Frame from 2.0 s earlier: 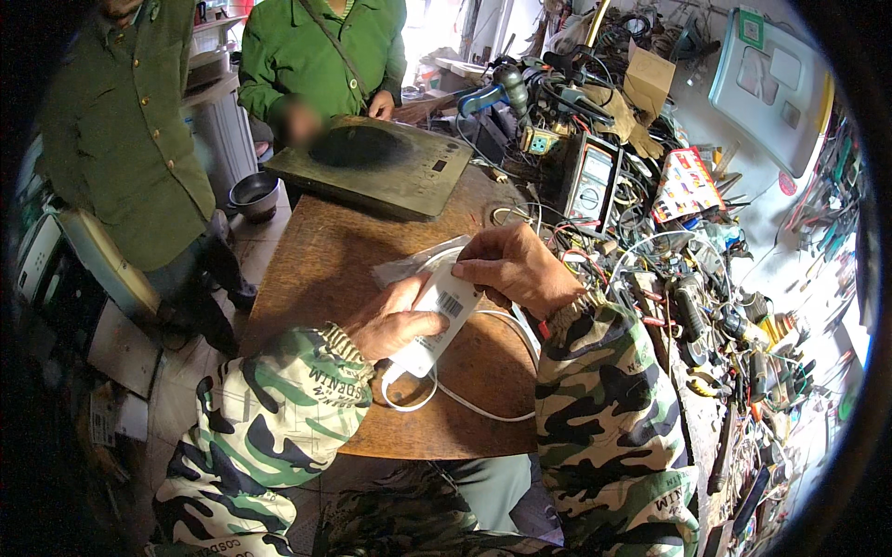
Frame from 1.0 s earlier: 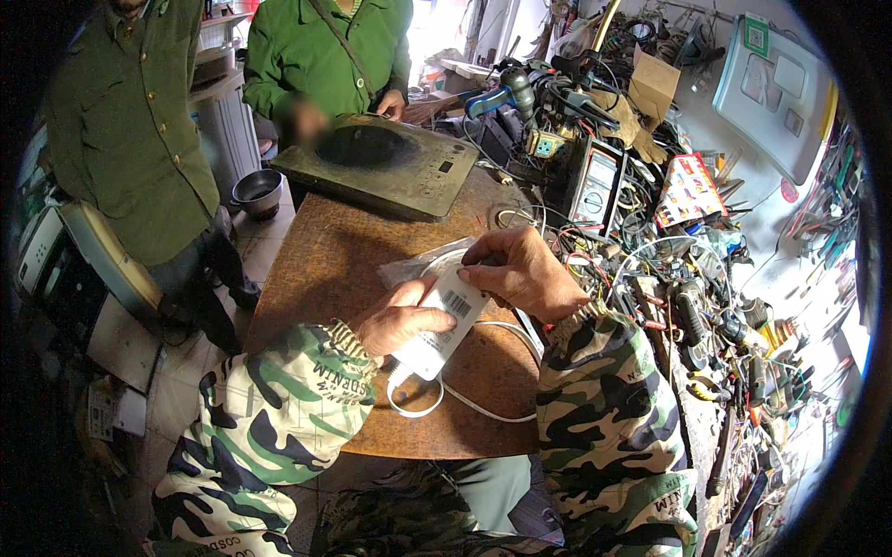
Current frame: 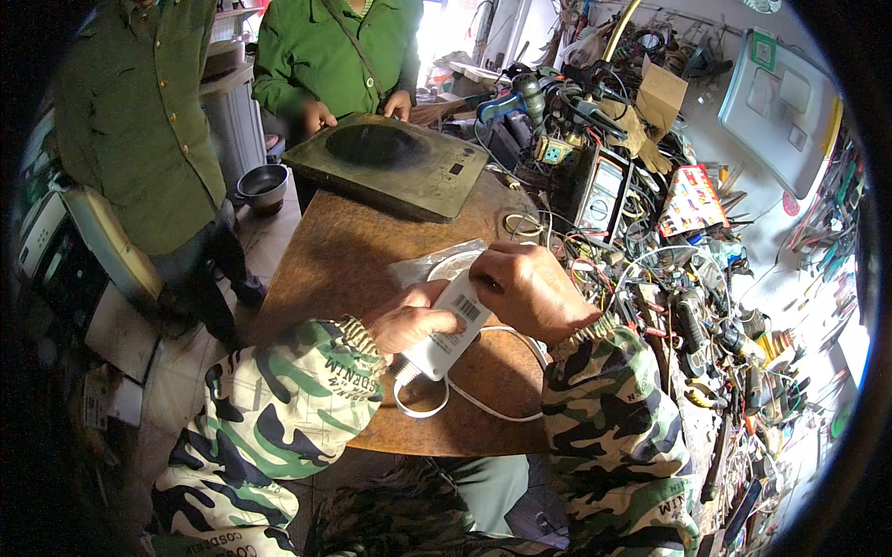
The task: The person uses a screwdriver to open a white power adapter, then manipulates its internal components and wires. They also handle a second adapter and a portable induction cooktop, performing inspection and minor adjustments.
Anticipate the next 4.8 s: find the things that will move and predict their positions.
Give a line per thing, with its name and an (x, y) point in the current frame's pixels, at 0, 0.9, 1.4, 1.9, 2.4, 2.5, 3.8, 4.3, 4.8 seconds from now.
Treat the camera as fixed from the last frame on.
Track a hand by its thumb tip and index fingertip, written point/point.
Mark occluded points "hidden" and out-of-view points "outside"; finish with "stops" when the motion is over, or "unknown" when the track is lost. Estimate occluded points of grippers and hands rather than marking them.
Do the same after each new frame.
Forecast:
white power adapter with cord: (449, 324) (450, 330) (450, 330) (458, 329) (456, 330) (448, 327) (429, 331) stops
red-handled screwdriver: hidden hidden hidden hidden hidden hidden (596, 288) (557, 304) (548, 305)
left hand: (459, 328)/(472, 309) (460, 332)/(472, 319) (462, 335)/(474, 316) (460, 335)/(475, 318) (461, 328)/(476, 322) (455, 328)/(472, 317) (446, 305)/(458, 294) (450, 300)/(457, 303) (452, 303)/(458, 302)
right hand: (484, 287)/(483, 277) (479, 292)/(484, 286) (480, 292)/(487, 286) (481, 287)/(490, 286) (482, 296)/(485, 290) (478, 302)/(478, 290) (594, 300)/(606, 280) (561, 315)/(575, 291) (554, 314)/(566, 291)

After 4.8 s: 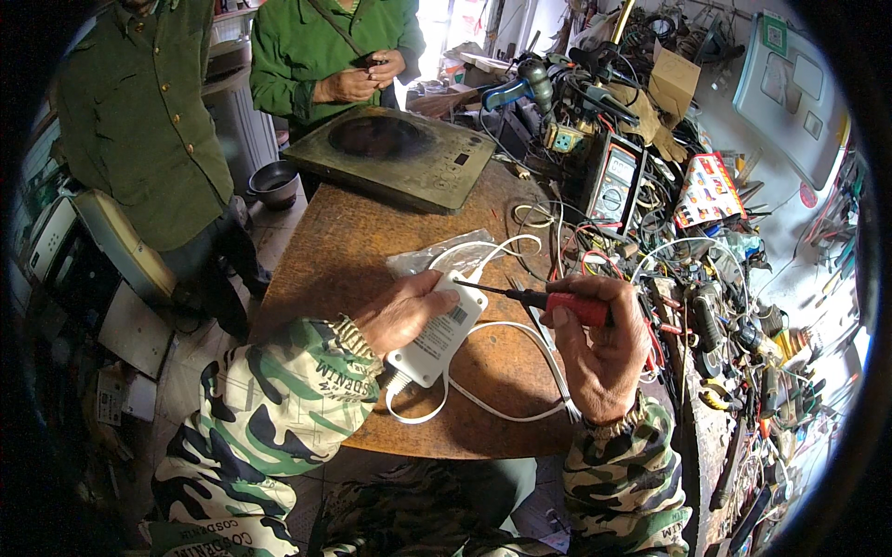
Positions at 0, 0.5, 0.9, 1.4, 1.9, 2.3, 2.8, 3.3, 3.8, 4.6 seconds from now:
red-handled screwdriver: (549, 302) (534, 313) (538, 297) (533, 262) (533, 260) (533, 260) (521, 272) (522, 260) (508, 270) (511, 268)
right hand: (558, 311)/(572, 285) (543, 333)/(546, 304) (548, 307)/(555, 281) (544, 270)/(542, 229) (543, 268)/(538, 227) (543, 267)/(538, 229) (533, 263)/(555, 257) (516, 259)/(541, 250) (516, 262)/(547, 257) (524, 263)/(546, 250)

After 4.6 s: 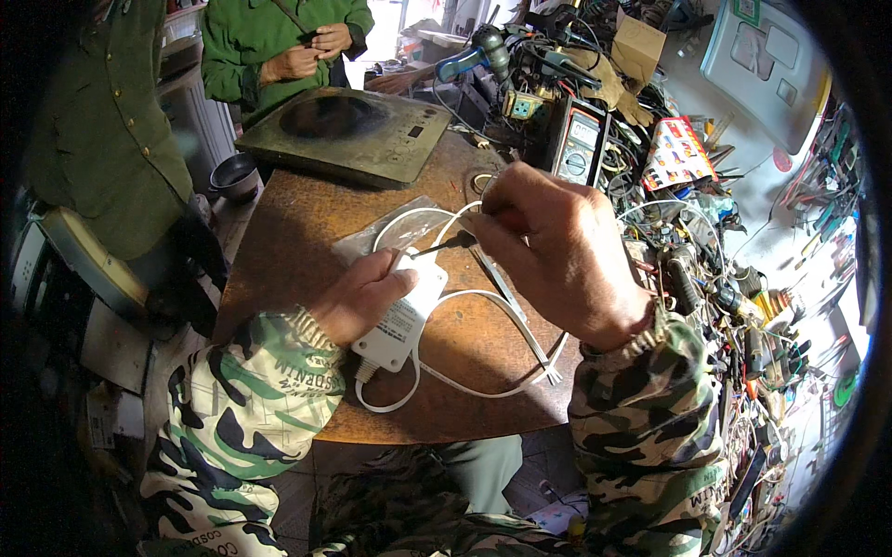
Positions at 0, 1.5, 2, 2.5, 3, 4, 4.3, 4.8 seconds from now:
white power adapter with cord: (400, 313) (312, 243) (372, 288) (397, 303) (399, 293) (404, 307) stops
red-handled screwdriver: (468, 240) hidden hidden hidden hidden (543, 267) (529, 272) (528, 268)
left hand: (412, 276)/(421, 278) (292, 187)/(343, 177) (371, 240)/(402, 246) (405, 262)/(422, 254) (399, 248)/(424, 247) (413, 271)/(424, 266) (413, 272)/(425, 269) (414, 274)/(424, 274)
right hand: (482, 233)/(505, 218) (509, 377)/(511, 361) (527, 340)/(531, 329) (519, 329)/(525, 319) (517, 316)/(522, 309) (546, 260)/(573, 254) (532, 272)/(556, 257) (532, 268)/(553, 256)

